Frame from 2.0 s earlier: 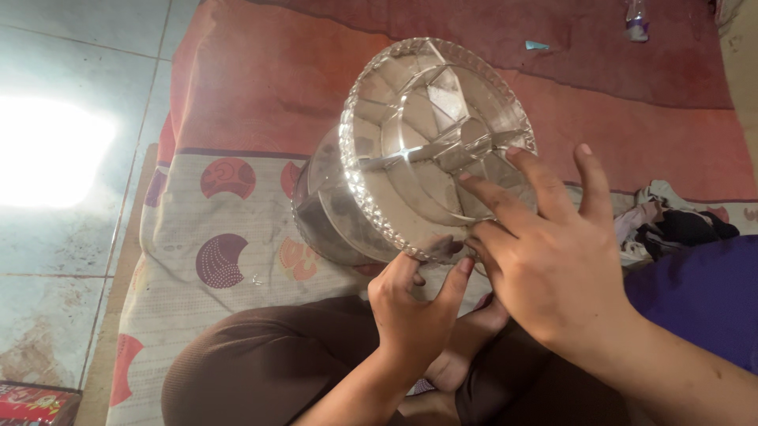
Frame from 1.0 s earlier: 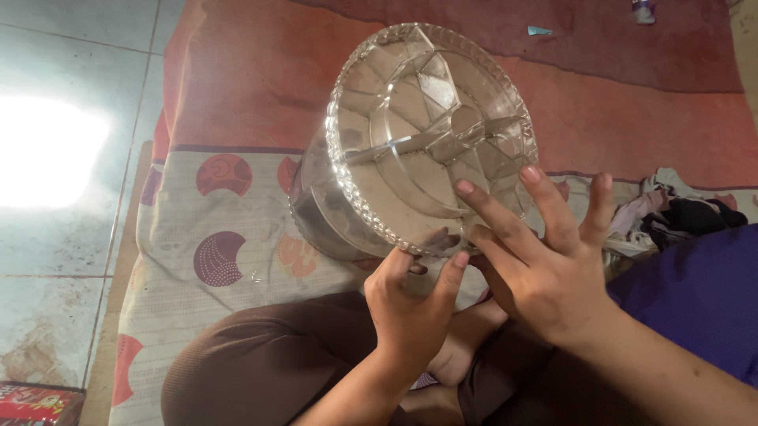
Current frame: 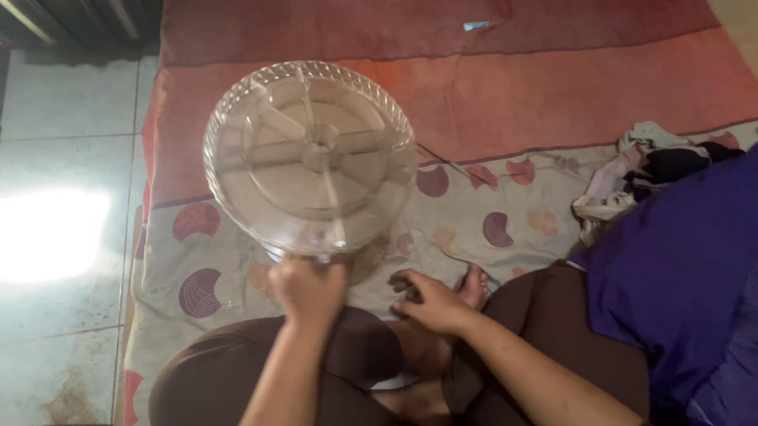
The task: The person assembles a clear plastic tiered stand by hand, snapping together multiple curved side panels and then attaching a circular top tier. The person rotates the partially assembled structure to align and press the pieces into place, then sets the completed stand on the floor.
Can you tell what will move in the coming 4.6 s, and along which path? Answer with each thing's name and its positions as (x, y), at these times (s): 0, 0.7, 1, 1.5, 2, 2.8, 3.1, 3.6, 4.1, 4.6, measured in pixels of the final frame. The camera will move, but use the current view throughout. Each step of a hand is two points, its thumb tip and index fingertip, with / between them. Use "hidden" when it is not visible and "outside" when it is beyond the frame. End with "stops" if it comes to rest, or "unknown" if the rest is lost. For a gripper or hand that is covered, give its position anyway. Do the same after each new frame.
clear plastic tiered stand: (310, 172) (321, 192) (338, 184) (76, 173) outside outside outside outside outside outside
left hand: (336, 254)/(315, 228) (282, 261)/(256, 242) (272, 258)/(262, 230) outside outside outside outside outside outside outside
right hand: (397, 305)/(394, 279) (398, 285)/(403, 258) (386, 236)/(374, 248) (196, 207)/(182, 205) (104, 259)/(91, 255) (215, 258)/(214, 229) (211, 257)/(215, 231) (208, 258)/(210, 233) stops

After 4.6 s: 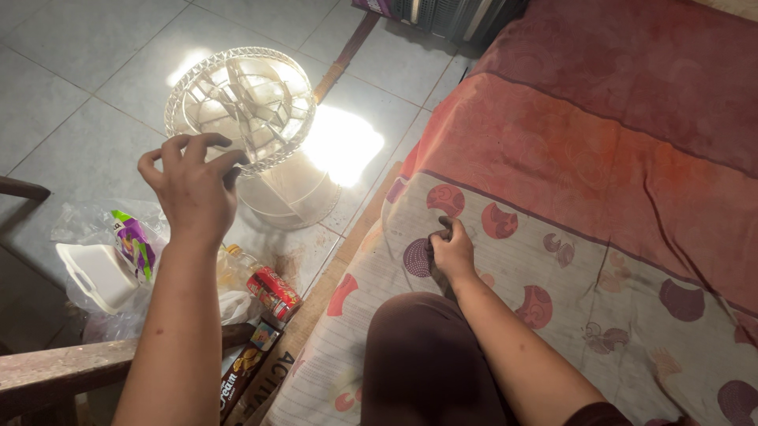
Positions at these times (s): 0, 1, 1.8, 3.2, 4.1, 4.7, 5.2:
clear plastic tiered stand: (256, 136) (268, 141) (274, 153) (283, 122) (306, 122) (300, 135) (329, 119)
left hand: (233, 172)/(241, 167) (286, 156)/(299, 155) (260, 176)/(199, 156) (285, 179)/(275, 182) (302, 177)/(288, 172) (327, 236)/(315, 220) (388, 213)/(373, 187)
right hand: (436, 236)/(441, 219) (434, 239)/(442, 223) (438, 239)/(442, 224) (443, 241)/(444, 236) stops

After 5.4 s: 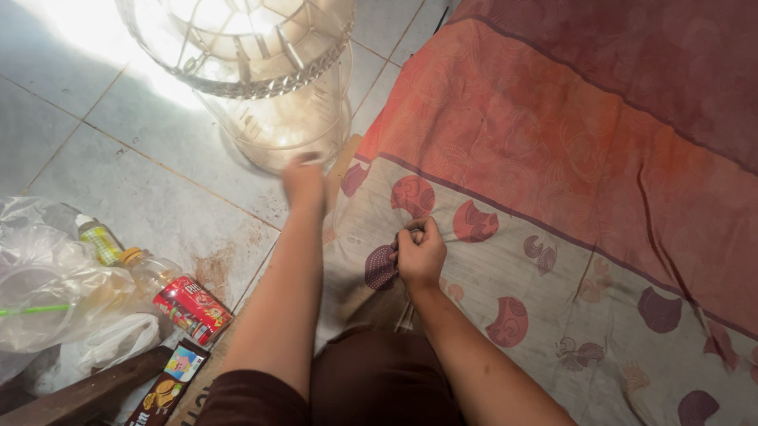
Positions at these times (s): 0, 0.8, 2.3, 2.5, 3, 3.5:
clear plastic tiered stand: (255, 62) (203, 65) (196, 80) (169, 82) (171, 69) (171, 69)
left hand: (318, 166)/(315, 149) (259, 162)/(222, 148) (245, 134)/(238, 152) (299, 137)/(270, 137) (416, 174)/(403, 151) (554, 389)/(544, 330)
right hand: (403, 230)/(406, 229) (400, 227)/(403, 227) (399, 226)/(402, 225) (398, 225)/(402, 223) (402, 219)/(399, 211) outside/(495, 407)

